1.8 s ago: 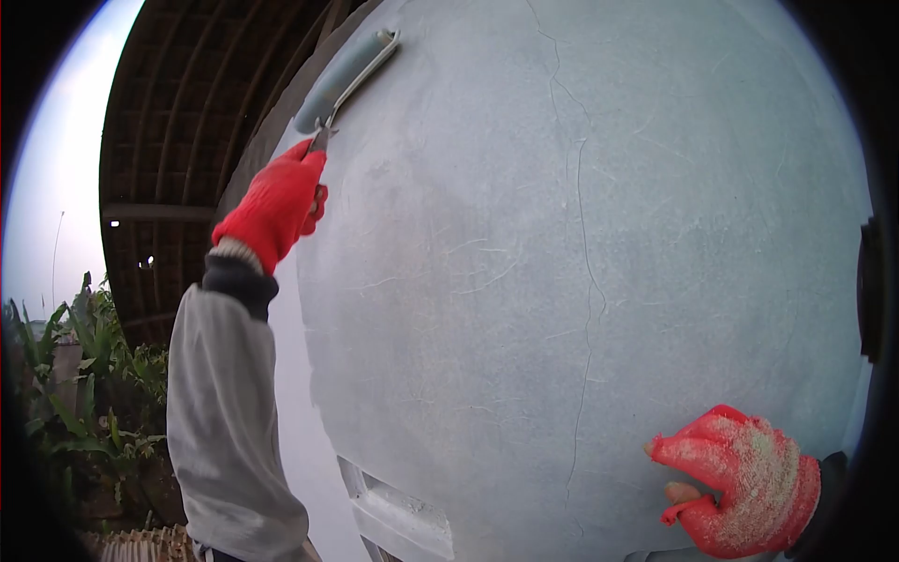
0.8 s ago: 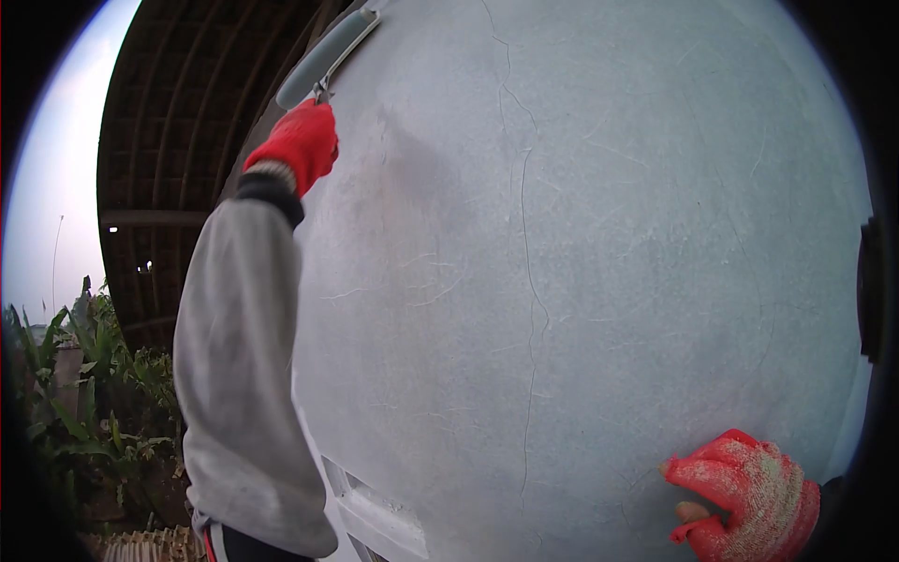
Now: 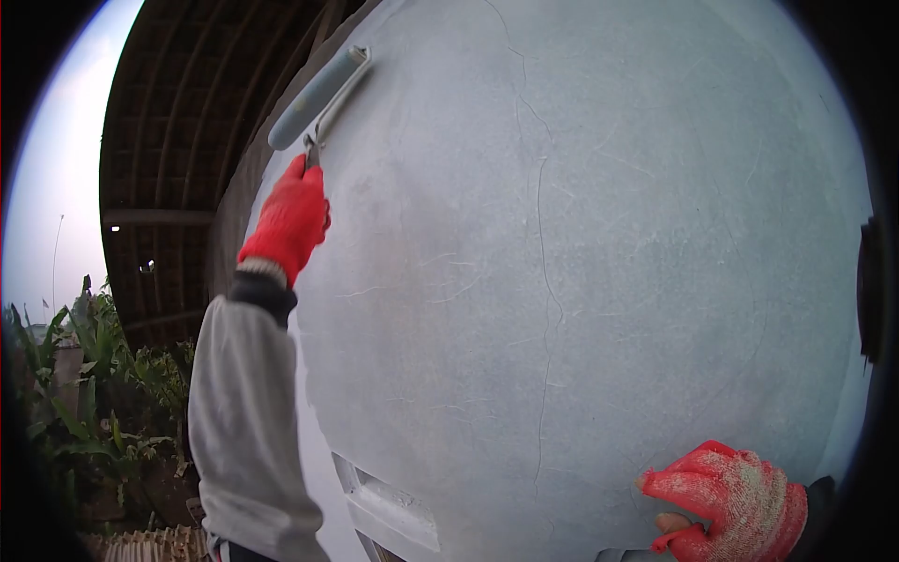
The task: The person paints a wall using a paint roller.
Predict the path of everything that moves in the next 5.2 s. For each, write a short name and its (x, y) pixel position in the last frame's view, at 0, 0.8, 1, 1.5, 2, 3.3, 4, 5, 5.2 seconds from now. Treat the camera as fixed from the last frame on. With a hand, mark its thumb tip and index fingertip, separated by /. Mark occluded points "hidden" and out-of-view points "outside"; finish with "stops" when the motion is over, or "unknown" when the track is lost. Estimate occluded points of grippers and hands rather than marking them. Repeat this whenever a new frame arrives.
light blue paint roller: (317, 98) (339, 68) (335, 69) (342, 47) (329, 86) (303, 136) (297, 167) (292, 159) (310, 119)
left hand: (321, 169)/(321, 162) (342, 113)/(343, 116) (329, 127)/(334, 121) (341, 101)/(342, 94) (355, 146)/(361, 138) (304, 173)/(315, 172) (321, 232)/(334, 212) (307, 425)/(304, 390) (320, 522)/(316, 489)
right hand: (674, 534)/(655, 488) (661, 526)/(638, 485) (657, 539)/(637, 500) (672, 538)/(652, 499) (628, 511)/(582, 481) (578, 471)/(593, 416) (445, 449)/(455, 423) (361, 259)/(379, 253) (322, 159)/(341, 166)

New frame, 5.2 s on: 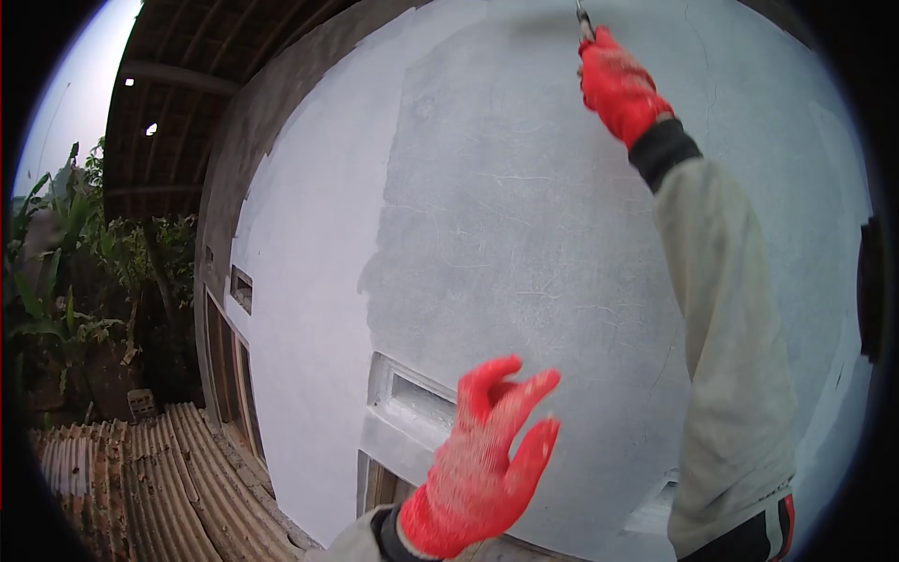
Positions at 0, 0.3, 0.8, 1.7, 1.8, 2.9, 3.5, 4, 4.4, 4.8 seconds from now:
light blue paint roller: (582, 14) outside (530, 5) outside outside outside (495, 5) (493, 3) (478, 10) (472, 11)
left hand: (548, 417)/(547, 370) (492, 481)/(497, 442) (477, 478)/(485, 444) (472, 489)/(480, 461) unknown
right hand: (574, 48)/(579, 64) (546, 8)/(566, 20) (577, 19)/(586, 42) (592, 13)/(603, 33) (610, 32)/(619, 55) (546, 20)/(561, 40) (557, 67)/(550, 58) (568, 72)/(565, 63) (558, 72)/(564, 66) (534, 67)/(526, 55)

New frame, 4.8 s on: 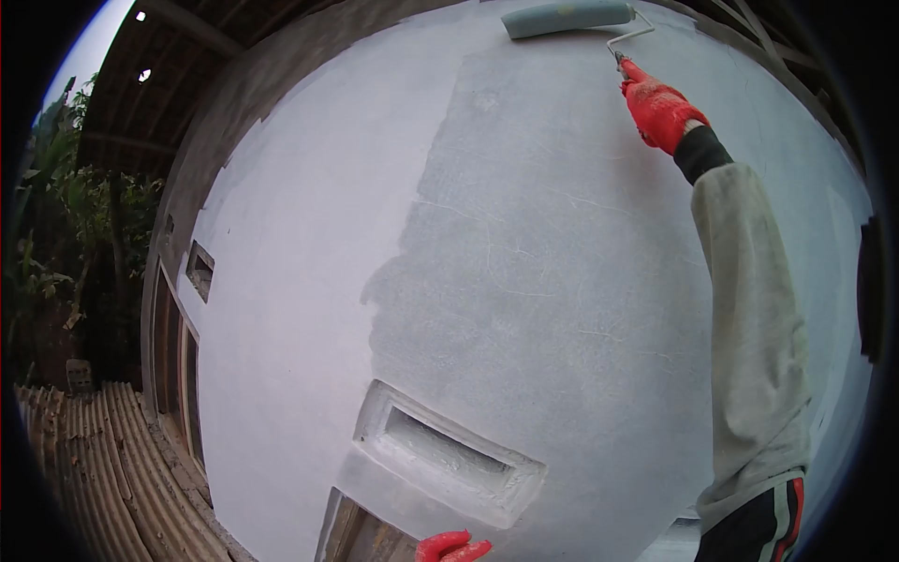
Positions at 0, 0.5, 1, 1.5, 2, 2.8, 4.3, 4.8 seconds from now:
light blue paint roller: (572, 20) (556, 17) (532, 28) (450, 59) (576, 2) (596, 37) (571, 117) (603, 50)
left hand: outside/(482, 545) outside/(494, 555) outside/(477, 552) (507, 193)/(484, 185) (538, 105)/(523, 118) (547, 73)/(535, 93) (510, 220)/(495, 245) (558, 90)/(543, 114)
right hand: (616, 95)/(611, 81) (607, 100)/(600, 83) (548, 109)/(557, 111) (490, 183)/(493, 173) (563, 216)/(568, 159) (731, 454)/(724, 424) (711, 504)/(699, 496) (705, 513)/(694, 508)

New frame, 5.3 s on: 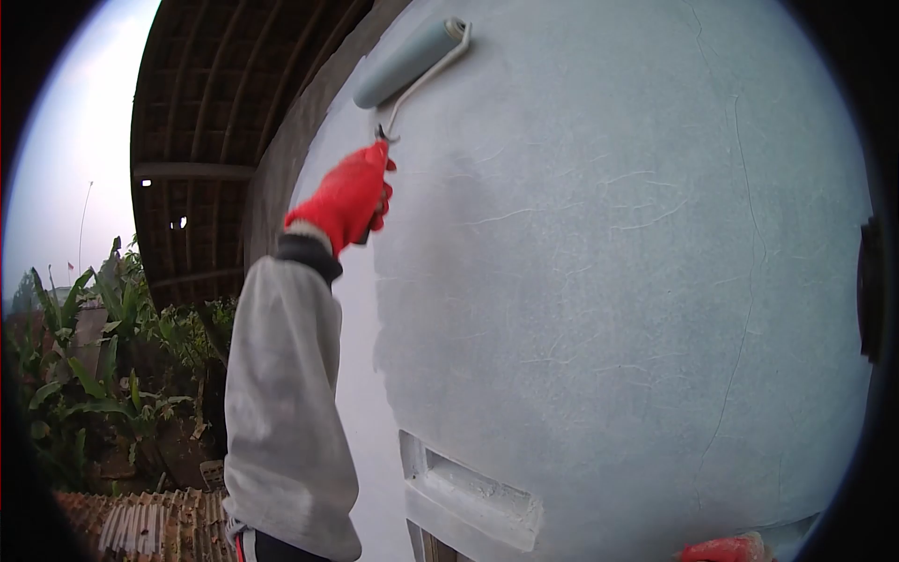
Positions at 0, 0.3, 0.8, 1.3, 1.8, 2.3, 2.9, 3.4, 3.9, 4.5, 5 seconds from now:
light blue paint roller: (410, 65) (422, 25) (428, 348) (487, 471) (609, 523) (704, 451) (762, 444) (775, 504) (773, 509) (800, 478) hidden
left hand: (384, 146)/(392, 174) (401, 87)/(409, 113) (412, 484)/(420, 488) outside outside outside unknown
right hand: outside/(681, 561) (738, 535)/(726, 528) outside outside outside outside outside unknown

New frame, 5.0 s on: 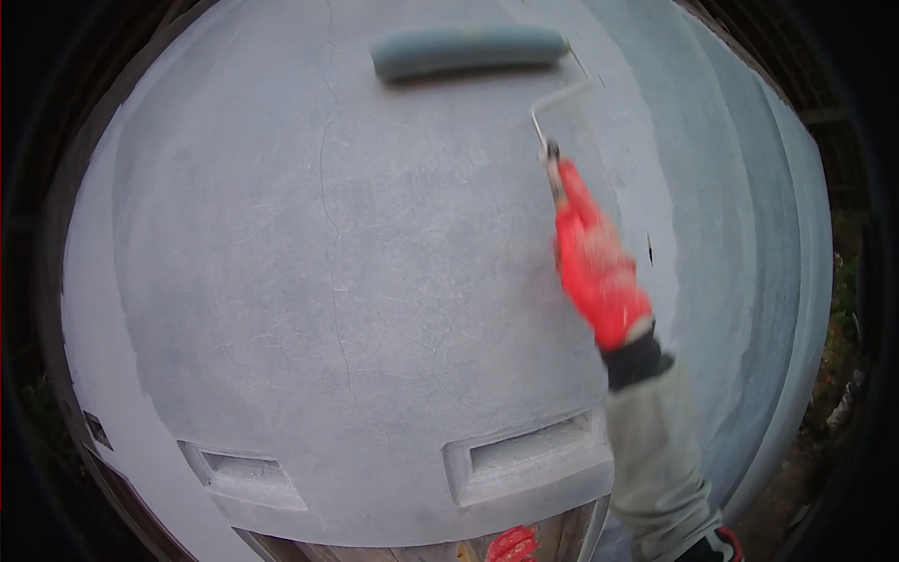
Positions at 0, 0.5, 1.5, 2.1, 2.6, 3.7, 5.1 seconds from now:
light blue paint roller: (476, 55) (493, 93) (541, 408) (536, 412) (537, 419) (543, 383) (529, 369)
left hand: (529, 559)/(528, 541) outside/(525, 547) outside/(557, 547) (570, 555)/(559, 523) (568, 544)/(561, 519) (583, 515)/(579, 495) (542, 554)/(530, 526)
right hand: (562, 212)/(567, 170) (577, 264)/(584, 214) (559, 528)/(575, 496) (547, 532)/(557, 516) (549, 529)/(559, 517) (569, 524)/(586, 491) (535, 525)/(552, 491)

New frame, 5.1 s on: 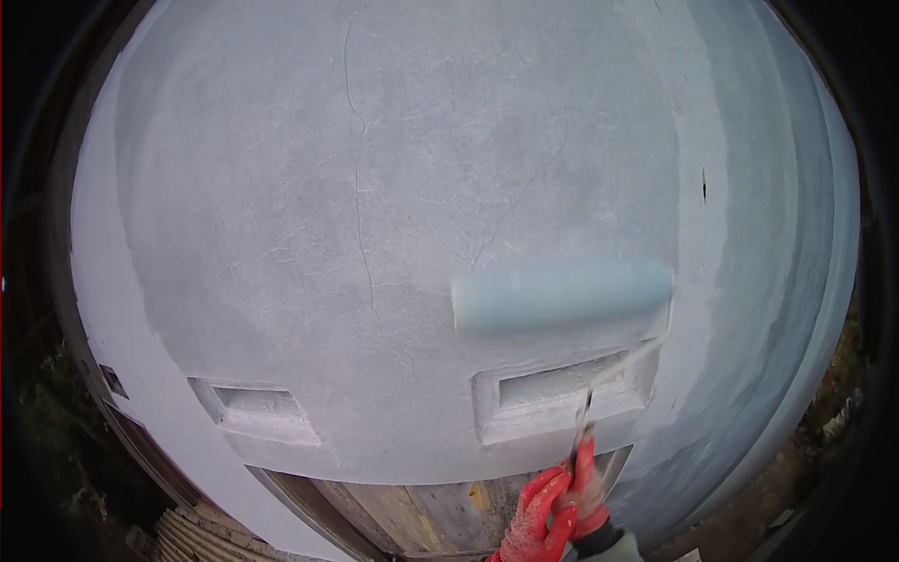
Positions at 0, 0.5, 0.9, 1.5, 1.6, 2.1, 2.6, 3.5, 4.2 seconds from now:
light blue paint roller: (566, 298) (556, 183) (542, 210) (538, 204) (535, 222) (500, 245) (451, 278) (392, 262) (406, 365)
left hand: (567, 509)/(559, 477) (565, 496)/(552, 466) (561, 503)/(556, 468) (553, 509)/(534, 475) (544, 507)/(523, 477) (538, 486)/(514, 454) (509, 463)/(511, 442) (421, 446)/(425, 450) (453, 497)/(459, 498)
right hand: (556, 472)/(579, 436) (573, 410)/(599, 358) (565, 437)/(590, 386) (555, 439)/(575, 392) (560, 434)/(578, 391) (529, 455)/(552, 406) (515, 484)/(523, 442) (466, 543)/(455, 522) (480, 546)/(471, 532)

